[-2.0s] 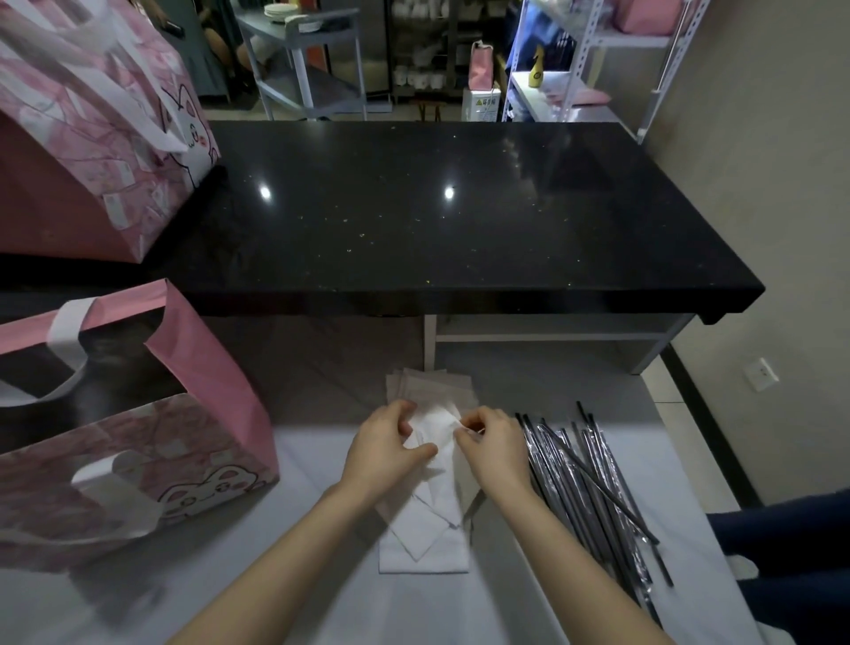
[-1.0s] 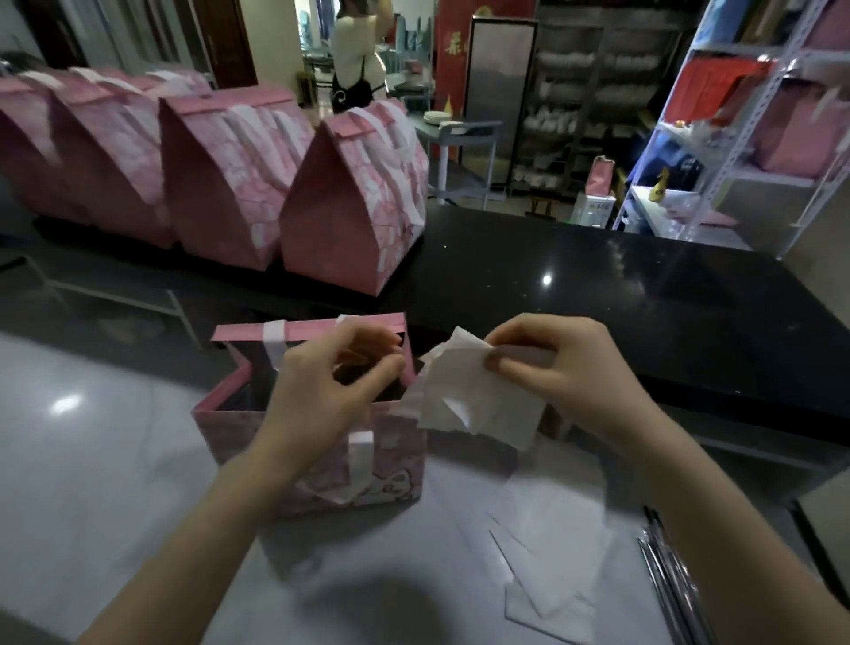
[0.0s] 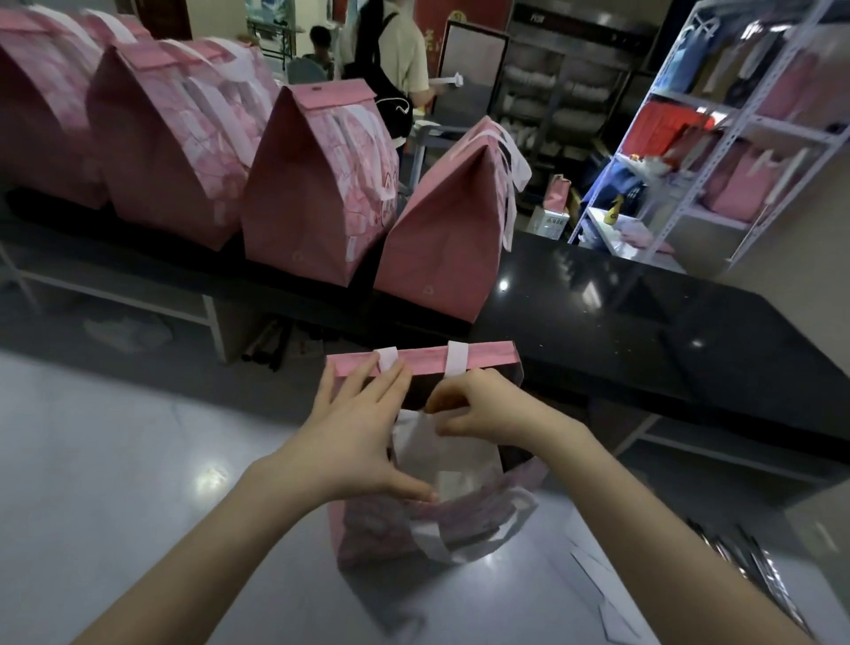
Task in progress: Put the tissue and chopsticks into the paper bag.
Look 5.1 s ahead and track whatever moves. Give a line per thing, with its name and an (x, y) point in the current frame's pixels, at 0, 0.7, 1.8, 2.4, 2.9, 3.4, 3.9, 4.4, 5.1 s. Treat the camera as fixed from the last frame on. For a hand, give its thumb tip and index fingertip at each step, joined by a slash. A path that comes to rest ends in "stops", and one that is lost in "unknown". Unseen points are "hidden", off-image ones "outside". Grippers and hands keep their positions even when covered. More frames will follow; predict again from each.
white tissue: (449, 455) (431, 436) (431, 436) (431, 436) (431, 436) (431, 436) (431, 436) hidden hidden
black wrapped chopsticks: hidden hidden (762, 632) (788, 540) (540, 396) (439, 434) hidden hidden hidden
pink cat-print bag with white handles: (425, 472) (388, 453) (388, 453) (388, 453) (388, 453) (416, 460) (422, 456) (422, 446) (407, 465)
left hand: (438, 493)/(408, 353) (618, 458)/(621, 443) (737, 618)/(739, 604) (735, 533)/(753, 529) (490, 412)/(501, 377) (380, 458)/(391, 375) (412, 504)/(400, 374) (405, 417)/(378, 316) (369, 412)/(376, 399)
right hand: (436, 430)/(423, 410) (647, 475)/(631, 460) outside/(779, 640) (804, 555)/(797, 529) (590, 402)/(573, 389) (492, 422)/(469, 418) (479, 416)/(460, 372) (489, 341)/(477, 338) (511, 442)/(496, 402)

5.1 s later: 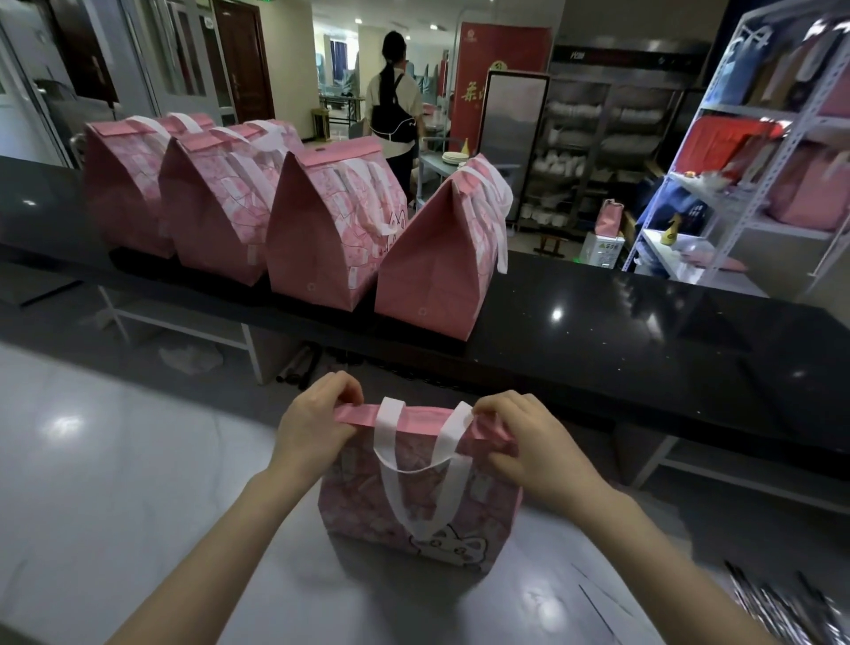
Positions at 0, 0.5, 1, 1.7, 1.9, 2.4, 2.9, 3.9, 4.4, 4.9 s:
pink cat-print bag with white handles: (421, 485) (422, 486) (424, 488) (422, 490) (421, 491) (421, 485) (429, 492) (392, 566) (236, 518) outside
left hand: (357, 421)/(359, 407) (331, 423)/(350, 416) (368, 416)/(381, 405) (417, 416)/(418, 400) (415, 415)/(415, 411) (368, 422)/(373, 406) (344, 444)/(344, 441) outside/(291, 592) outside/(91, 546) outside
right hand: (487, 451)/(471, 412) (491, 440)/(483, 428) (489, 426)/(478, 410) (430, 424)/(423, 406) (433, 415)/(423, 414) (470, 410)/(466, 394) (503, 405)/(490, 403) outside/(427, 627) outside/(177, 556) outside

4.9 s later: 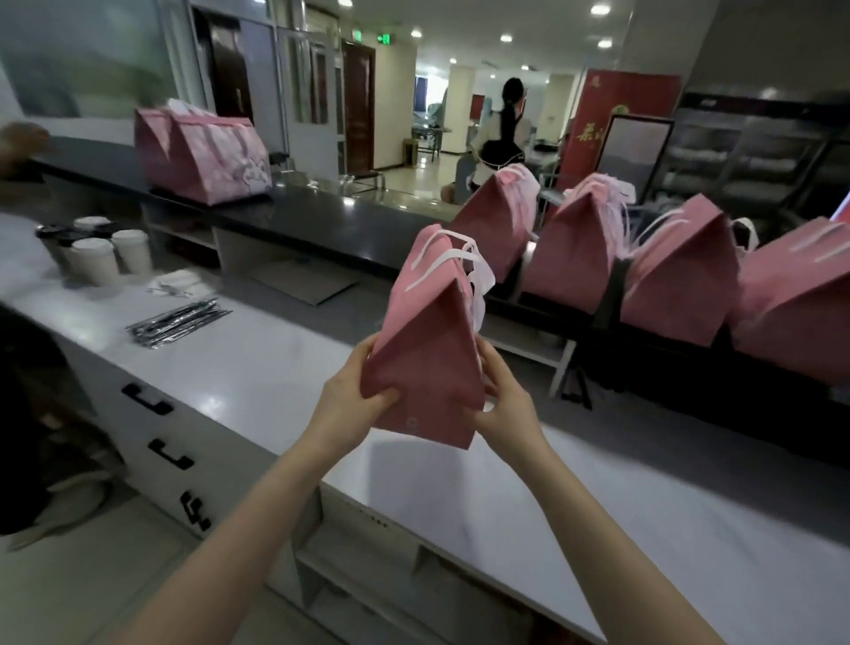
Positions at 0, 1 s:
pink cat-print bag with white handles: (432, 346) (386, 202)
left hand: (395, 389)/(388, 335) (363, 228)/(364, 193)
right hand: (454, 404)/(473, 332) (393, 234)/(412, 192)

